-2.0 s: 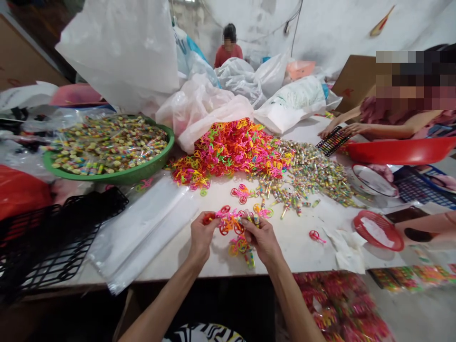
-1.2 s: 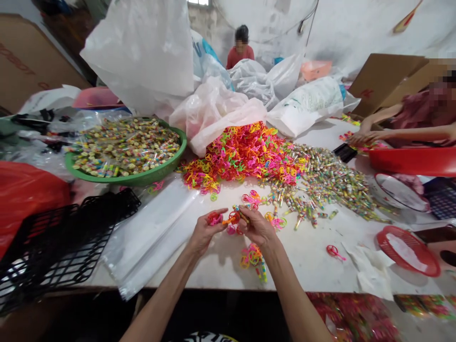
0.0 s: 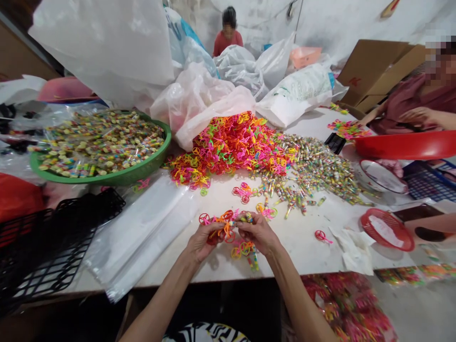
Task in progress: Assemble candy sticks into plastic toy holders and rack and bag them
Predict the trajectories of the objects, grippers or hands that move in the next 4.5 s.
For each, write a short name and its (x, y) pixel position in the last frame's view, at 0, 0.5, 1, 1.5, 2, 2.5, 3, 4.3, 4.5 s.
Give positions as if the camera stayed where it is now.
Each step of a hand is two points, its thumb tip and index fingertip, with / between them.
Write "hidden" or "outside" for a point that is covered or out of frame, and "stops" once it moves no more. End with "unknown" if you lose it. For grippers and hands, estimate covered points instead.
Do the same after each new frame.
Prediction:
pink plastic toy bicycle holder: (208, 224) (212, 224) (213, 213) (221, 216) (234, 215) (236, 217) (239, 217) hidden hidden
small bunch of candy sticks: (244, 219) (249, 222) (267, 201) (234, 219) (255, 214) (254, 216) (255, 215) (244, 211) (244, 219)
left hand: (224, 226)/(224, 224) (231, 224)/(227, 224) (216, 212)/(220, 203) (229, 223)/(227, 208) (236, 219)/(232, 218) (237, 221)/(236, 219) (240, 220)/(239, 220) (233, 213)/(235, 215) (237, 219)/(238, 221)
right hand: (238, 224)/(238, 220) (239, 224)/(242, 224) (256, 204)/(256, 201) (227, 220)/(227, 217) (247, 211)/(248, 214) (247, 215)/(248, 220) (248, 215)/(248, 222) (244, 213)/(242, 211) (245, 219)/(244, 218)

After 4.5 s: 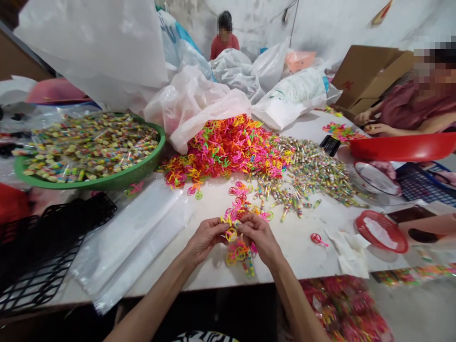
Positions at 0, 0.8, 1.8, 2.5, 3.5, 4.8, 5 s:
yellow and orange toy bicycle holder: hidden hidden (209, 197) (208, 204) (233, 230) hidden hidden
candy stick: hidden hidden hidden (260, 199) (247, 232) hidden hidden
left hand: (231, 224)/(233, 226) (237, 233)/(239, 234) (213, 205)/(210, 198) (214, 208)/(214, 202) (236, 240)/(235, 229) (216, 216)/(223, 207) (213, 213)/(216, 213)
right hand: (240, 224)/(239, 222) (238, 228)/(242, 232) (265, 204)/(265, 207) (257, 194)/(260, 191) (243, 232)/(244, 234) (253, 209)/(251, 204) (281, 209)/(279, 211)

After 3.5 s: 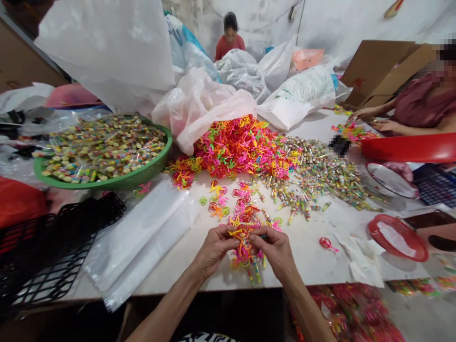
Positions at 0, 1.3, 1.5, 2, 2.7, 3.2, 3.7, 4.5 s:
yellow and green toy bicycle holder: hidden hidden (218, 206) (239, 221) (250, 227) (245, 223) hidden hidden
candy stick: hidden hidden (284, 209) (283, 220) (260, 232) (255, 227) hidden hidden
left hand: (242, 243)/(241, 231) (222, 218)/(228, 209) (218, 215)/(222, 215) (244, 223)/(243, 221) (255, 235)/(257, 230) (247, 226)/(249, 226) (210, 188)/(214, 188) (244, 229)/(245, 220)
right hand: (250, 235)/(251, 237) (260, 212)/(257, 206) (288, 212)/(286, 213) (285, 217)/(283, 219) (261, 234)/(259, 233) (252, 228)/(252, 229) (299, 212)/(292, 209) (250, 227)/(249, 224)

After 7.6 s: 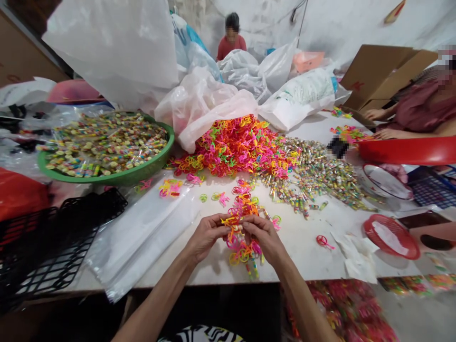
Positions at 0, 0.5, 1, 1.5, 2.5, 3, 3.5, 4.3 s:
pink and red toy bicycle holder: hidden hidden hidden hidden (173, 186) (219, 222) (233, 231) hidden
candy stick: hidden hidden hidden hidden (282, 196) (236, 219) (244, 229) hidden
left hand: (233, 228)/(235, 217) (235, 229)/(237, 219) (233, 229)/(235, 216) (237, 231)/(238, 219) (173, 190)/(179, 182) (221, 224)/(224, 217) (235, 239)/(237, 229) (198, 195)/(200, 185)
right hand: (244, 223)/(241, 224) (244, 229)/(242, 224) (243, 229)/(242, 223) (246, 230)/(244, 226) (281, 197)/(280, 195) (239, 215)/(241, 212) (247, 227)/(248, 228) (275, 194)/(275, 194)

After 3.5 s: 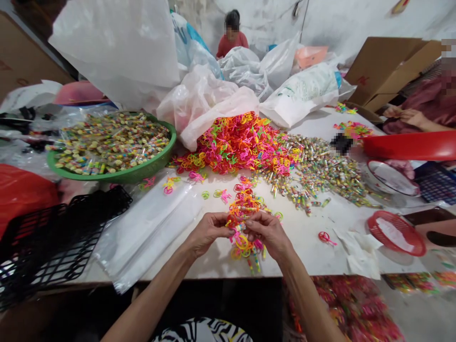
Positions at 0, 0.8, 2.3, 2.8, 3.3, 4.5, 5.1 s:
candy stick: hidden (276, 188) (239, 224) (237, 224) hidden hidden hidden
green and pink toy bicycle holder: hidden hidden hidden hidden hidden (204, 195) (229, 214)
candy stick: hidden hidden hidden hidden hidden (273, 177) (239, 214)
left hand: (236, 233)/(238, 224) (199, 191)/(202, 182) (230, 224)/(230, 221) (232, 225)/(232, 223) (197, 198)/(198, 195) (210, 202)/(212, 199) (229, 216)/(230, 206)
right hand: (248, 222)/(249, 223) (277, 190)/(276, 190) (242, 216)/(243, 226) (241, 220)/(240, 227) (246, 203)/(246, 198) (273, 181)/(273, 177) (240, 210)/(242, 208)

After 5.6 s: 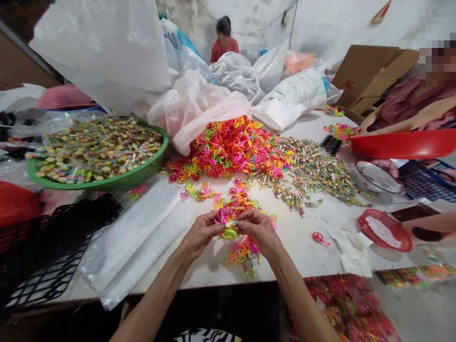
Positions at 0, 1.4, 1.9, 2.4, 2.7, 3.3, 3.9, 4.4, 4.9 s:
yellow and magenta toy bicycle holder: hidden (190, 202) (205, 208) (209, 215) (227, 214) (227, 218) (227, 215) (225, 214) hidden
candy stick: hidden hidden (275, 186) (268, 187) (242, 210) (236, 217) (236, 212) (234, 215) hidden
left hand: (228, 226)/(233, 216) (193, 199)/(196, 191) (207, 202)/(206, 200) (215, 211)/(211, 208) (225, 214)/(222, 212) (229, 221)/(230, 216) (228, 216)/(228, 213) (227, 216)/(225, 218) (196, 173)/(197, 167)
right hand: (241, 222)/(242, 218) (274, 214)/(274, 214) (278, 190)/(274, 190) (268, 187)/(267, 183) (247, 208)/(248, 206) (241, 219)/(242, 214) (242, 214)/(242, 210) (237, 218)/(236, 214) (252, 186)/(250, 185)

